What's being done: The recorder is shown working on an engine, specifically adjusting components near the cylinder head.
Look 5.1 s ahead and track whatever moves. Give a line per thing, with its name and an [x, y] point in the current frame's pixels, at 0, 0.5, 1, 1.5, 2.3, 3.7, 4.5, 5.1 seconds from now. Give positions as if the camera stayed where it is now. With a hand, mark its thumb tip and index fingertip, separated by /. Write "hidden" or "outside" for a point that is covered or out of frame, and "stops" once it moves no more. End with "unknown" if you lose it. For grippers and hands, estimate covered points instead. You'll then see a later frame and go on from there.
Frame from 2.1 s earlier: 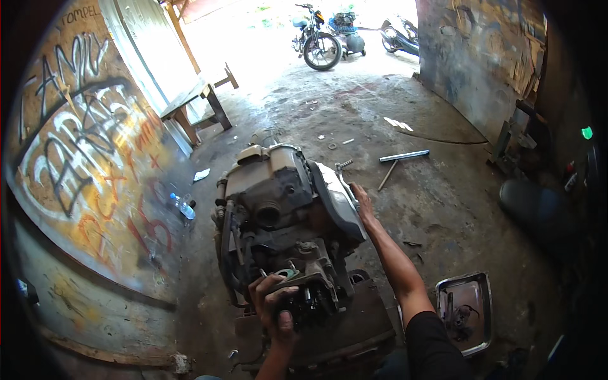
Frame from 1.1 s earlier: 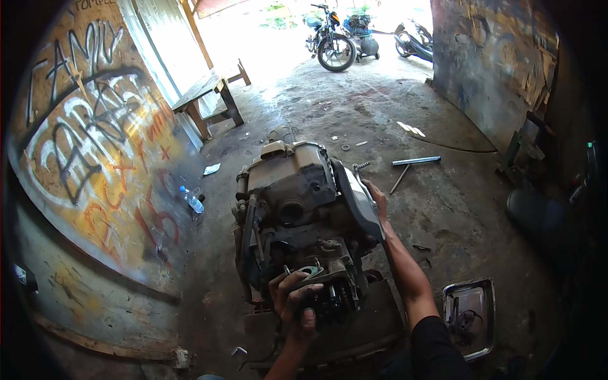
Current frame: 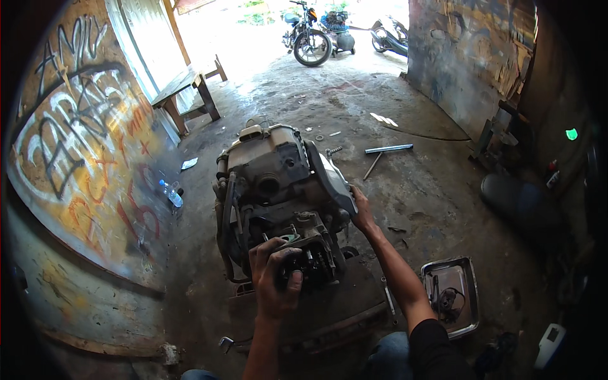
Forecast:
left hand: [299, 270]/[294, 252] [299, 263]/[294, 255] [301, 267]/[299, 254] [301, 265]/[302, 254] [296, 257]/[293, 244] [288, 272]/[290, 263] [292, 271]/[291, 261] [293, 271]/[293, 263]
right hand: [343, 200]/[346, 188] [330, 193]/[337, 180] [333, 198]/[333, 193] [336, 216]/[336, 210] [335, 212]/[334, 201] [321, 262]/[331, 253] [319, 255]/[331, 251] [324, 264]/[327, 247]

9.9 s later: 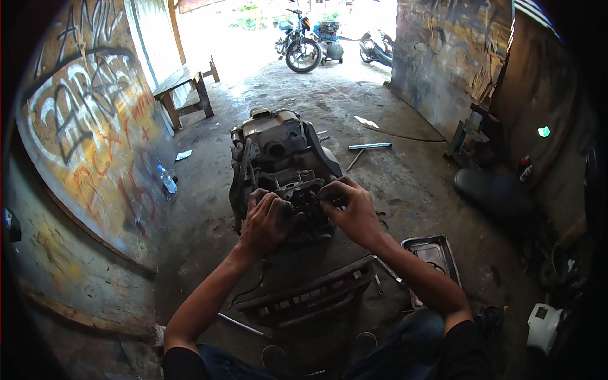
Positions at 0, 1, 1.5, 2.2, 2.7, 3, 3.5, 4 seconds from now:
small metal bolt: hidden [306, 209] [325, 220] hidden hidden hidden hidden hidden
left hand: [297, 217]/[289, 206] [294, 218]/[296, 204] [322, 235]/[320, 210] [306, 235]/[311, 227] [295, 234]/[298, 222] [296, 236]/[297, 223] [298, 237]/[294, 222] [299, 241]/[299, 220]
right hand: [323, 205]/[321, 196] [311, 212]/[300, 212] [332, 221]/[320, 221] [430, 258]/[437, 254] [317, 227]/[332, 229] [321, 230]/[328, 226] [328, 231]/[325, 224] [326, 226]/[330, 224]

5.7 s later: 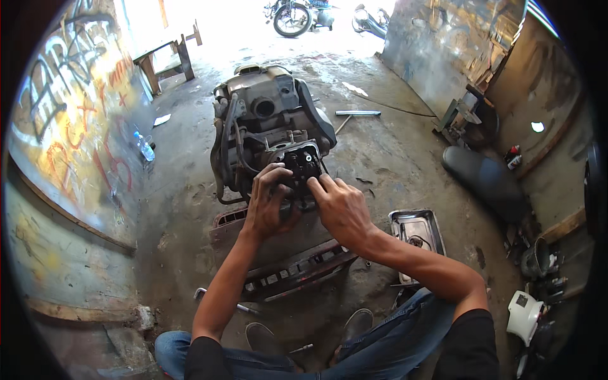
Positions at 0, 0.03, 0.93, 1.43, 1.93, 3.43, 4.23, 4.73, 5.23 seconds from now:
right hand: [317, 193]/[318, 186] [319, 193]/[320, 186] [321, 199]/[323, 189] [315, 194]/[322, 188] [316, 197]/[325, 193] [318, 198]/[324, 188] [319, 202]/[317, 185] [322, 206]/[313, 190] [406, 225]/[414, 223]

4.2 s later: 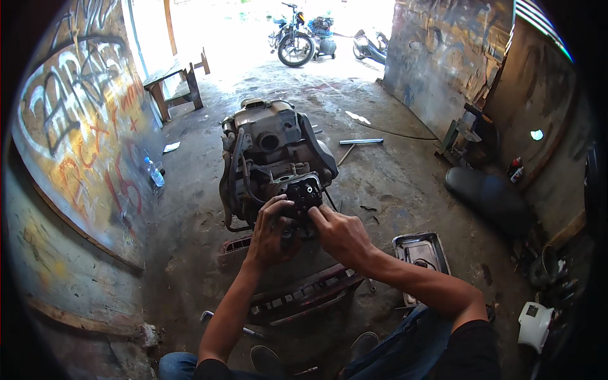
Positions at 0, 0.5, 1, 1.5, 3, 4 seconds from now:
dark metal ring wrench: [406, 307] [406, 307] [406, 307] hidden [315, 237] [272, 193]
left hand: [300, 232]/[292, 222] [299, 232]/[294, 222] [291, 233]/[291, 221] [287, 232]/[283, 221] [298, 226]/[294, 206] [305, 231]/[293, 197]
right hand: [320, 229]/[318, 213] [323, 233]/[314, 218] [410, 248]/[417, 245] [375, 273]/[382, 267] [330, 243]/[328, 234] [272, 170]/[273, 160]

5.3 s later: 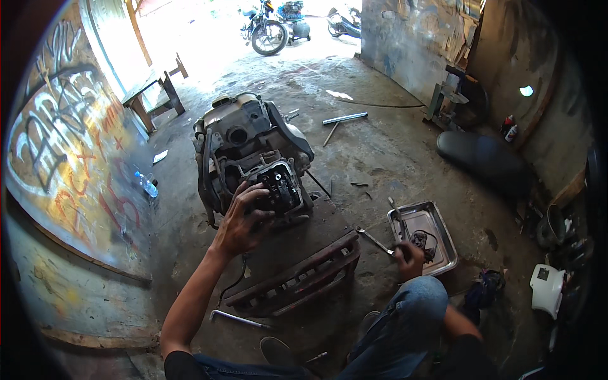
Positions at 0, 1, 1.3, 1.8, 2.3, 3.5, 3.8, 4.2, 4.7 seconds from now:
dark metal ring wrench: [399, 226] [376, 282] stops
left hand: [268, 223]/[269, 214] [271, 222]/[268, 209] [270, 221]/[266, 210] [271, 224]/[269, 210] [258, 210]/[260, 192] [257, 205]/[261, 194] [257, 203]/[262, 194] [261, 213]/[268, 197] [258, 206]/[271, 197]
right hand: [393, 251]/[391, 247] [296, 205]/[303, 191] [288, 200]/[297, 190] [285, 209]/[292, 198] [282, 223]/[278, 208] [281, 226]/[269, 205] [280, 225]/[268, 209] [302, 210]/[294, 194] [399, 249]/[403, 243]

